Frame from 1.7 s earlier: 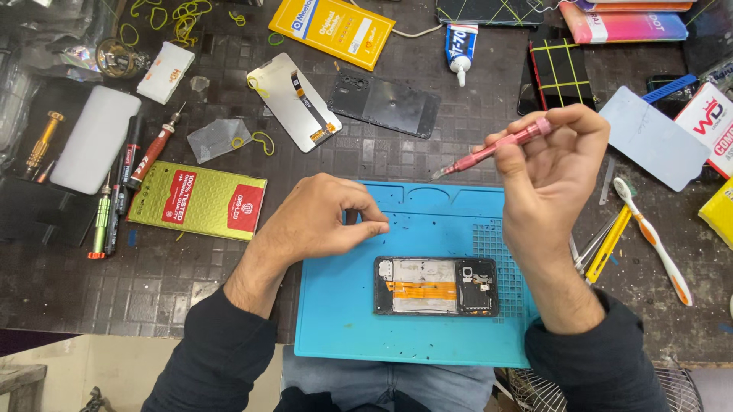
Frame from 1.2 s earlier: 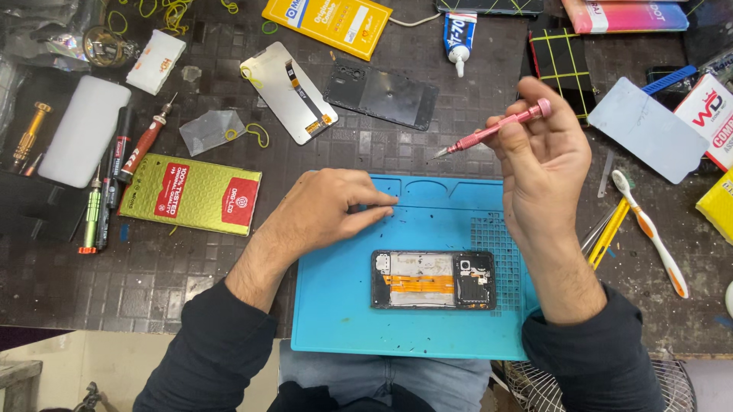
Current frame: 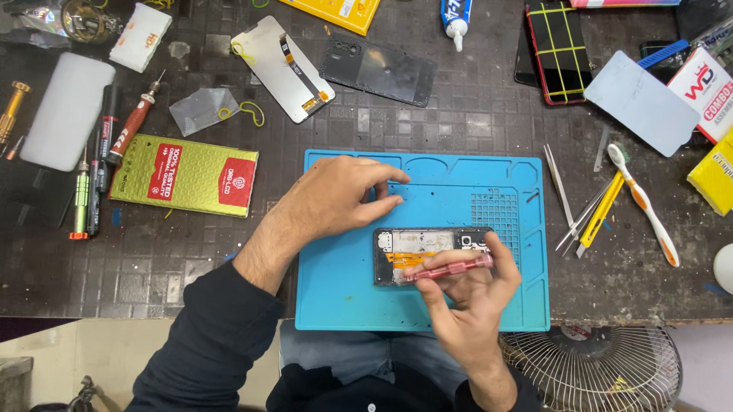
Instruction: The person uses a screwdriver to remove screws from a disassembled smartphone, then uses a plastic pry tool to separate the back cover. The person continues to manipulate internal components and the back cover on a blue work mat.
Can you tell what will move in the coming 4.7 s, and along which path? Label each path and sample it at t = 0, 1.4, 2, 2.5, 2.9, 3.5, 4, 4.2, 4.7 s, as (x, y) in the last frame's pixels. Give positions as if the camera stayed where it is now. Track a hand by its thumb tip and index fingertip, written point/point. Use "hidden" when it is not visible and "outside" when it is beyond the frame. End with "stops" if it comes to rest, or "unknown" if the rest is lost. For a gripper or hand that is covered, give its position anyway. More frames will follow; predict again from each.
pink precision screwdriver: (447, 270) (423, 272) (391, 292) (397, 282) (394, 279) (411, 268) (477, 234) stops
left hand: (397, 204)/(403, 182) (400, 203)/(403, 185) (397, 206)/(400, 185) (396, 205)/(399, 187) (396, 206)/(399, 189) (396, 205)/(399, 185) (408, 226)/(410, 215) (413, 232)/(410, 223) (408, 241)/(404, 228)
right hand: (422, 278)/(489, 232) (402, 282)/(447, 246) (388, 306)/(371, 296) (381, 294)/(408, 274) (393, 293)/(414, 272) (400, 280)/(424, 258) (482, 235)/(527, 229) (482, 229)/(528, 228) (485, 232)/(532, 223)

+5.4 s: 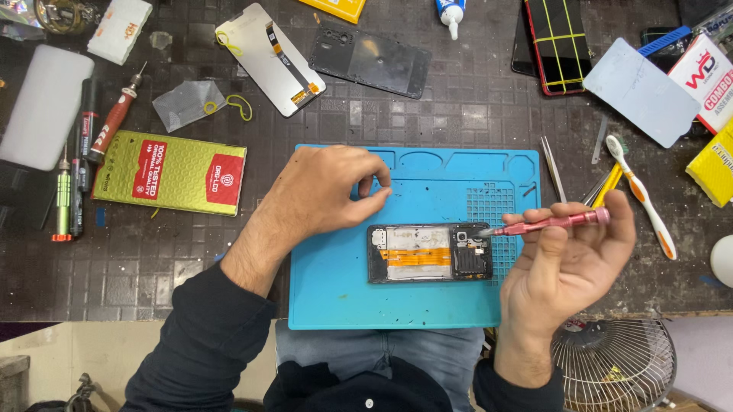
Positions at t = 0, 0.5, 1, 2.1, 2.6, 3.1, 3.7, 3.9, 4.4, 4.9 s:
pink precision screwdriver: (543, 224) (561, 232) (511, 253) (514, 250) (572, 235) (566, 229) (568, 196) (560, 189) (569, 186) (554, 179)
left hand: (382, 190)/(378, 186) (381, 183)/(380, 174) (382, 184)/(380, 176) (427, 252)/(435, 239) (404, 201)/(405, 193) (387, 183)/(391, 168) (384, 177)/(394, 164) (385, 176)/(393, 166) (382, 172)/(391, 161) (383, 171)/(390, 160)
right hand: (552, 223)/(606, 201) (554, 232)/(609, 225) (488, 255)/(525, 229) (507, 254)/(556, 249) (569, 236)/(618, 236) (569, 227)/(610, 221) (571, 209)/(593, 222) (560, 206)/(575, 219) (567, 207)/(574, 225) (557, 219)/(558, 201)

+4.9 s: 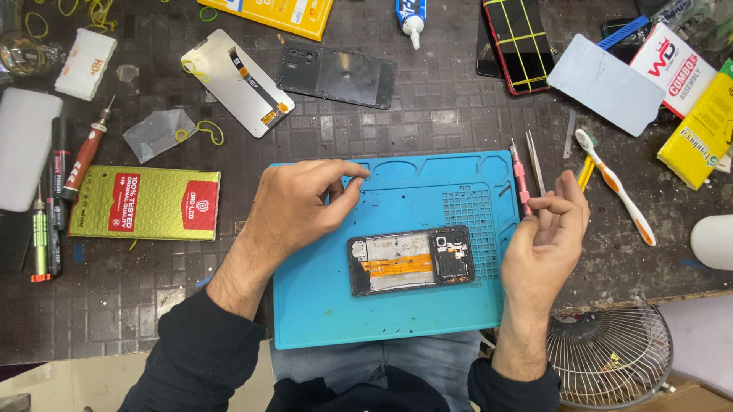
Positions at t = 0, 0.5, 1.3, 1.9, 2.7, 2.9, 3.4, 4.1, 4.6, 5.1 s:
disassembled smartphone with cracked screen: (411, 260) (411, 260) (412, 257) (406, 239) (388, 195) (404, 173) (450, 175) (473, 210) stops
left hand: (356, 186)/(362, 175) (354, 184)/(360, 172) (344, 173)/(350, 163) (342, 172)/(348, 161) (318, 148)/(320, 135) (312, 143)/(316, 128) (336, 162)/(336, 149) (388, 221)/(385, 161) (368, 205)/(349, 142) (356, 215)/(344, 154)
right hand: (533, 217)/(531, 199) (525, 214)/(533, 216) (439, 292)/(432, 221) (439, 262)/(433, 227) (431, 179)/(422, 178) (448, 159)/(427, 175) (466, 187)/(461, 219) (474, 226)/(467, 259) (486, 225)/(468, 253) (488, 233)/(466, 256)

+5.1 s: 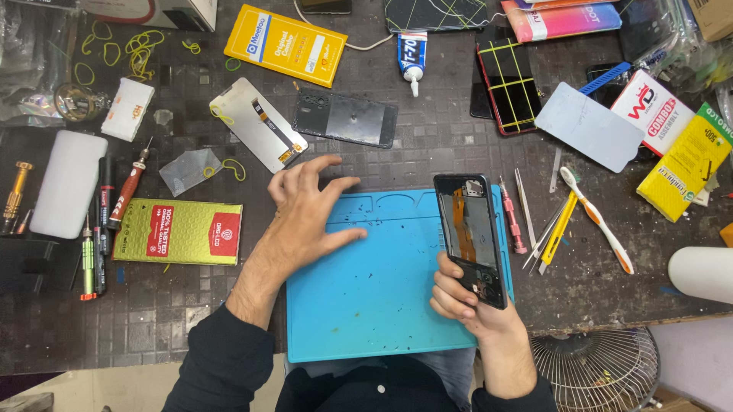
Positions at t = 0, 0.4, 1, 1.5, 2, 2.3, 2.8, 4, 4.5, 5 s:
disassembled smartphone with cracked screen: (470, 239) (470, 239) (470, 239) (471, 239) (471, 239) (470, 240) (451, 254) (407, 263) (392, 270) (391, 270)
left hand: (366, 239)/(355, 186) (361, 237)/(351, 187) (374, 235)/(358, 185) (380, 221)/(368, 197) (359, 204)/(357, 196) (332, 183)/(335, 189) (357, 215)/(338, 194) (388, 252)/(373, 208) (364, 214)/(366, 197) (362, 212)/(366, 198)
right hand: (482, 259)/(463, 279) (478, 255)/(463, 278) (479, 249)/(464, 278) (477, 249)/(464, 277) (479, 248)/(464, 277) (476, 247)/(463, 278) (463, 253)/(447, 281) (493, 277)/(412, 282) (464, 281)/(425, 254) (473, 282)/(428, 255)

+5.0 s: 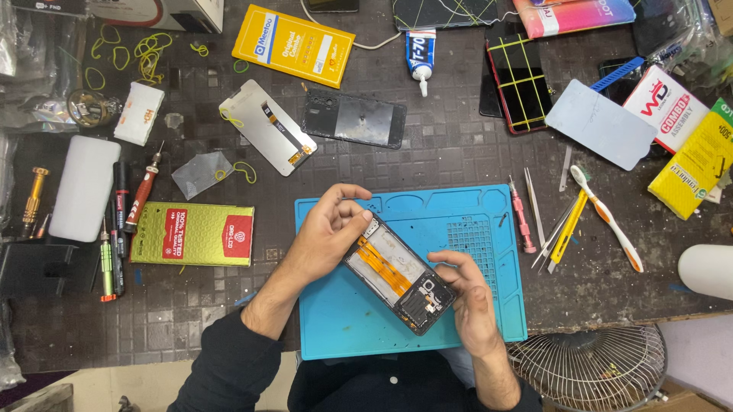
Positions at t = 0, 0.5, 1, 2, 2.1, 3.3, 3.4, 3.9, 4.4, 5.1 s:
disassembled smartphone with cracked screen: (396, 274) (396, 272) (399, 277) (413, 294) (410, 292) (421, 329) (425, 338) (416, 311) (396, 293) (398, 304)
yellow utility knife: (569, 228) (569, 228) (569, 228) (569, 228) (569, 228) (569, 228) (569, 228) (569, 228) (569, 228) (638, 276)
left hand: (367, 215)/(371, 200) (362, 207)/(368, 197) (359, 205)/(371, 200) (380, 297)/(405, 230) (373, 272)/(397, 229) (365, 265)/(417, 298) (366, 275)/(417, 303) (424, 342)/(412, 266) (417, 324)/(403, 277) (399, 307)/(415, 279)
right hand: (478, 287)/(434, 257) (482, 284)/(434, 256) (480, 284)/(433, 255) (438, 269)/(418, 265) (428, 275)/(406, 277) (443, 373)/(461, 354) (448, 383)/(462, 365) (438, 332)/(438, 316) (567, 262)/(580, 254) (587, 284)/(605, 279)

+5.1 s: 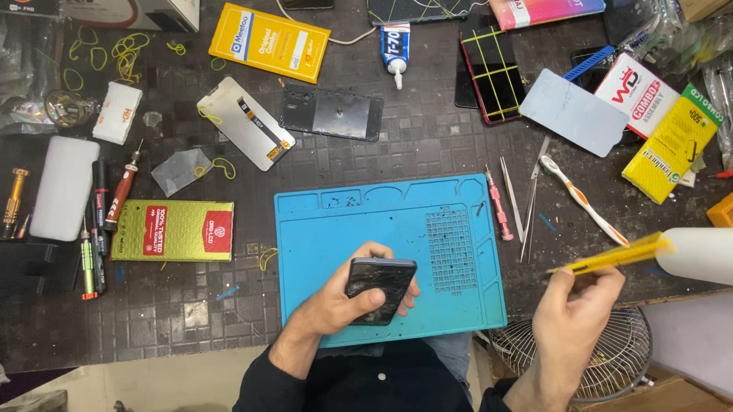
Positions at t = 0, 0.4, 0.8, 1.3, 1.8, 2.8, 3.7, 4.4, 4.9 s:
disassembled smartphone with cracked screen: (379, 291) (383, 301) (378, 302) (379, 303) (376, 304) (381, 302) (379, 302) (362, 279) (389, 295)
yellow utility knife: (615, 256) (513, 269) (472, 256) (473, 256) (470, 283) (466, 256) (465, 279) (505, 347) (505, 347)
left hand: (378, 293)/(396, 267) (356, 262)/(418, 282) (357, 263)/(416, 272) (359, 264)/(417, 281) (360, 262)/(414, 270) (360, 256)/(414, 284) (362, 259)/(415, 267) (324, 295)/(389, 240) (427, 314)/(364, 259)
right hand: (567, 267)/(585, 261) (459, 274)/(455, 266) (421, 266)/(423, 256) (422, 266)/(424, 256) (409, 274)/(415, 263) (435, 262)/(416, 250) (421, 274)/(412, 264) (476, 343)/(469, 304) (457, 334)/(452, 306)

